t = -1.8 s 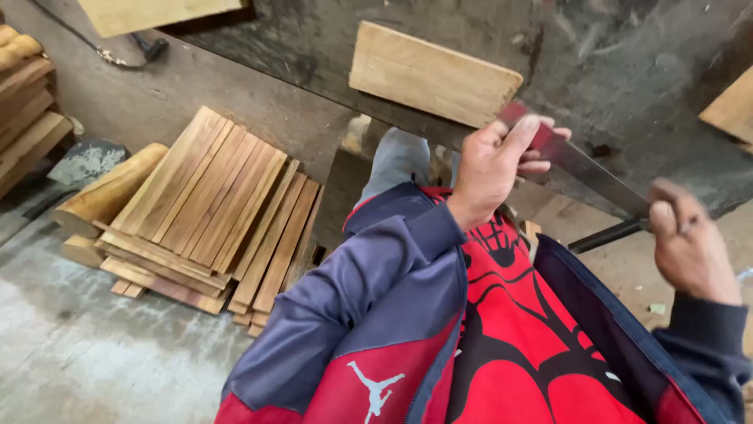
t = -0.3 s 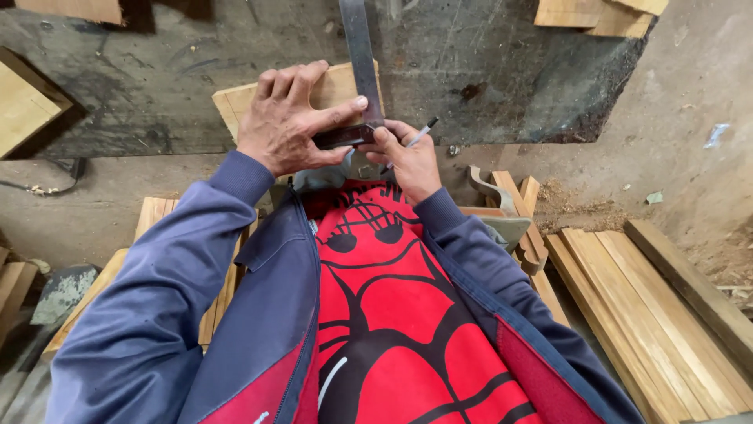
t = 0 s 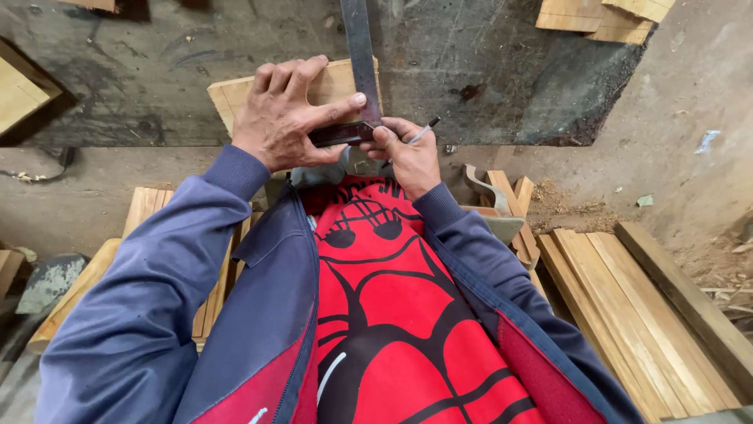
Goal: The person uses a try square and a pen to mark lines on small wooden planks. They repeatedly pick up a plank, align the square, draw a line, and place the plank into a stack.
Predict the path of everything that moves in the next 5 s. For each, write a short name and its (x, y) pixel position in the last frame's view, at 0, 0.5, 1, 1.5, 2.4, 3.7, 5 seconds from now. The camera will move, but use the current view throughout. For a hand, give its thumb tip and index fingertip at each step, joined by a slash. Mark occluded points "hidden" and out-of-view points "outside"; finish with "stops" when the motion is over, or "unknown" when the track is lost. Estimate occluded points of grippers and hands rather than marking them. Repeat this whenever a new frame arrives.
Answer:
metal try square: (364, 73) (364, 73) (358, 76) (359, 71) outside (527, 66) (508, 140)
pen with black tip: (416, 138) (416, 135) (451, 113) (412, 164) (500, 97) (606, 149) (608, 177)
pale wooden plank: (296, 101) (296, 103) (290, 105) (292, 104) outside outside hidden
left hand: (346, 145)/(362, 96) (347, 147)/(361, 98) (336, 147)/(356, 104) (339, 151)/(359, 103) outside (447, 157)/(443, 165) (420, 114)/(435, 107)
right hand: (376, 129)/(372, 123) (375, 131)/(372, 125) (422, 75)/(423, 80) (392, 154)/(393, 156) (491, 98)/(487, 102) (583, 128)/(575, 117) (621, 150)/(583, 135)

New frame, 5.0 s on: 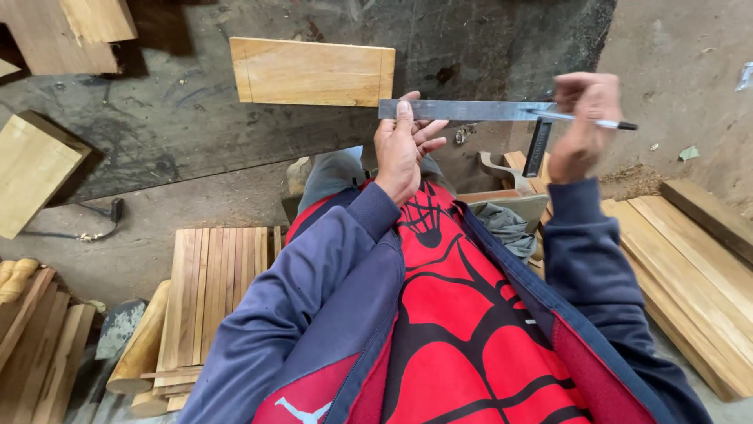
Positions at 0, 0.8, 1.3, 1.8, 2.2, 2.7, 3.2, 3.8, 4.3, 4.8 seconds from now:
metal try square: (494, 111) (495, 109) (492, 106) (491, 106) (449, 113) (371, 55) (384, 53) (383, 49) (383, 50) (383, 39)
pen with black tip: (594, 121) (446, 95) (443, 93) (443, 92) (549, 101) (414, 131) (415, 127) (414, 128) (416, 132) (417, 85)
left hand: (403, 103)/(417, 95) (402, 103)/(416, 121) (401, 101)/(414, 123) (401, 100)/(409, 123) (380, 91)/(390, 115) (390, 104)/(368, 14) (359, 128)/(381, 82) (361, 123)/(382, 83) (357, 125)/(381, 85) (358, 128)/(371, 88)
right hand: (598, 90)/(562, 86) (412, 76)/(433, 100) (411, 75)/(433, 98) (410, 74)/(434, 98) (527, 69)/(523, 77) (381, 123)/(375, 120) (379, 123)/(373, 110) (377, 125)/(370, 114) (390, 121)/(378, 112) (404, 72)/(401, 48)

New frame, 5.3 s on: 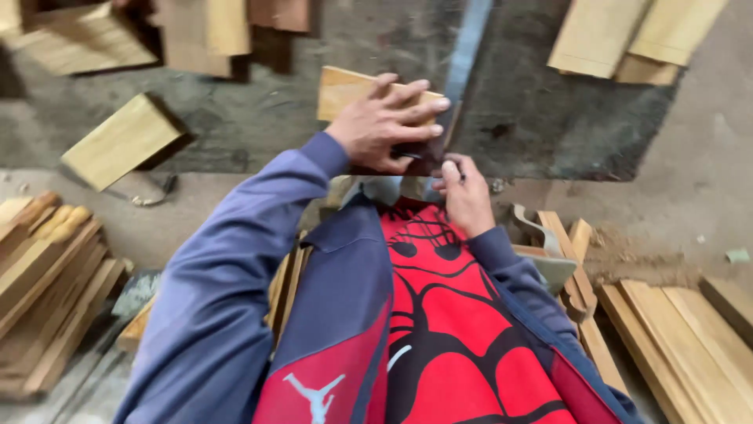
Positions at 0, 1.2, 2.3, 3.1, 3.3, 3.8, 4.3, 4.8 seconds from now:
metal try square: (459, 77) (733, 52) (708, 56) (727, 57) outside (559, 144) (531, 147) (506, 140)
pen with black tip: (460, 175) (675, 170) (642, 168) (654, 168) (713, 171) (685, 154) (638, 156) (613, 149)
orange-tan wooden plank: (380, 104) outside stops
pale yellow wooden plank: hidden hidden outside outside outside (347, 99) stops
left hand: (413, 160)/(436, 131) (742, 39)/outside outside outside outside (358, 112)/(322, 98) (440, 172)/(441, 180) (425, 128)/(440, 122)
right hand: (448, 164)/(443, 159) (682, 143)/(677, 136) (656, 139)/(653, 135) (669, 141)/(669, 139) (731, 138)/(738, 134) (652, 132)/(635, 136) (611, 136)/(599, 141) (590, 138)/(572, 134)

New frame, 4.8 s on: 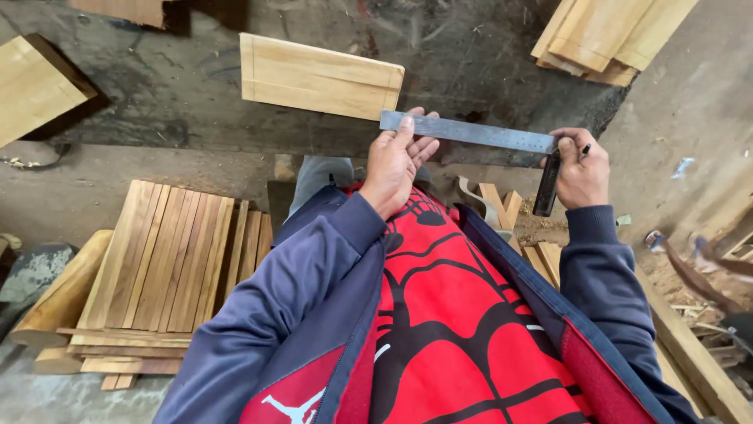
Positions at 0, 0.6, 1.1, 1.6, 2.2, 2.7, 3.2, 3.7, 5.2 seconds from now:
metal try square: (488, 135) (488, 134) (461, 127) (504, 132) (492, 138) (693, 150) outside outside (506, 141)
pen with black tip: (584, 152) (573, 146) (508, 121) (462, 120) (562, 168) (635, 229) (752, 62) outside (587, 165)
pale yellow wooden plank: (320, 78) (320, 78) (320, 78) (320, 78) (320, 78) (400, 57) (673, 15) stops
left hand: (410, 117)/(423, 111) (413, 117)/(425, 113) (413, 114)/(426, 112) (413, 115)/(409, 137) (419, 116)/(428, 114) (448, 114)/(413, 37) outside outside (416, 117)/(434, 113)
right hand: (564, 139)/(549, 134) (560, 135)/(551, 124) (506, 99)/(482, 102) (433, 94)/(449, 115) (549, 161)/(556, 150) (643, 207)/(640, 201) (751, 28)/outside outside (570, 157)/(561, 163)

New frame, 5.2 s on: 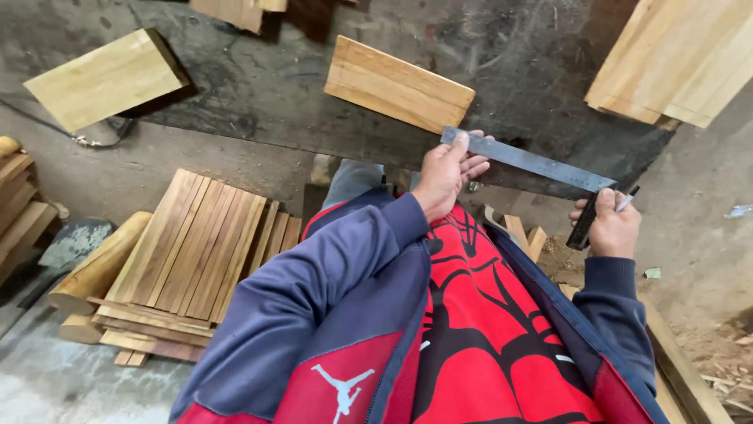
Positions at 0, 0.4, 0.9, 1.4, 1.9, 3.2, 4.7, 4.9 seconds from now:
metal try square: (547, 167) (538, 162) (520, 159) (550, 166) (551, 164) (463, 86) (479, 81) (474, 71)
pen with black tip: (625, 201) (609, 200) (584, 175) (512, 146) (511, 144) (469, 159) (469, 152) (472, 148)
golden grained wooden plank: (398, 86) (398, 86) (398, 86) (398, 86) (398, 86) (398, 85) (392, 83) (384, 79)
left hand: (465, 133)/(482, 132) (468, 137)/(478, 139) (474, 133)/(472, 148) (467, 136)/(466, 150) (471, 135)/(472, 152) (422, 166)/(469, 101) (430, 145)/(466, 111) (407, 142)/(467, 80)
right hand: (608, 192)/(598, 196) (598, 190)/(599, 180) (597, 146)/(555, 158) (495, 119)/(507, 143) (493, 116)/(504, 142) (442, 141)/(445, 140) (460, 146)/(450, 152) (456, 135)/(448, 140)

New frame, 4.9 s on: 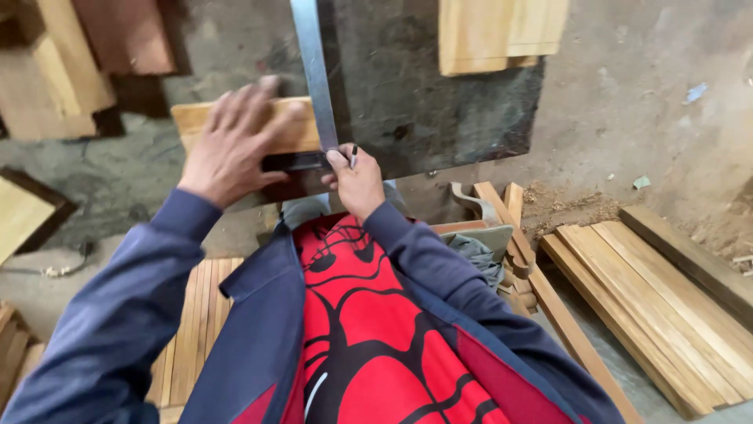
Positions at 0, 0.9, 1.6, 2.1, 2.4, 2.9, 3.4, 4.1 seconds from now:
metal try square: (319, 88) (362, 1) (392, 81) (406, 65) (439, 80) (457, 84) (423, 126) (406, 121)
pen with black tip: (353, 158) (403, 139) (422, 136) (447, 147) (507, 154) (518, 160) (512, 161) (509, 99)
golden grained wooden plank: (247, 127) (502, 10) stops
narrow tan wooden plank: hidden hidden hidden (257, 146) (247, 144) (246, 148) (242, 152) (242, 152)
left hand: (280, 180)/(296, 106) outside outside (325, 160)/(311, 152) (313, 168)/(316, 174) (316, 177)/(288, 120) (328, 191)/(318, 179) (322, 137)/(331, 141)
right hand: (330, 152)/(329, 158) (402, 130)/(398, 136) (406, 130)/(404, 132) (430, 135)/(424, 138) (486, 136)/(478, 127) (498, 144)/(492, 139) (486, 152)/(479, 150) (485, 100)/(469, 103)

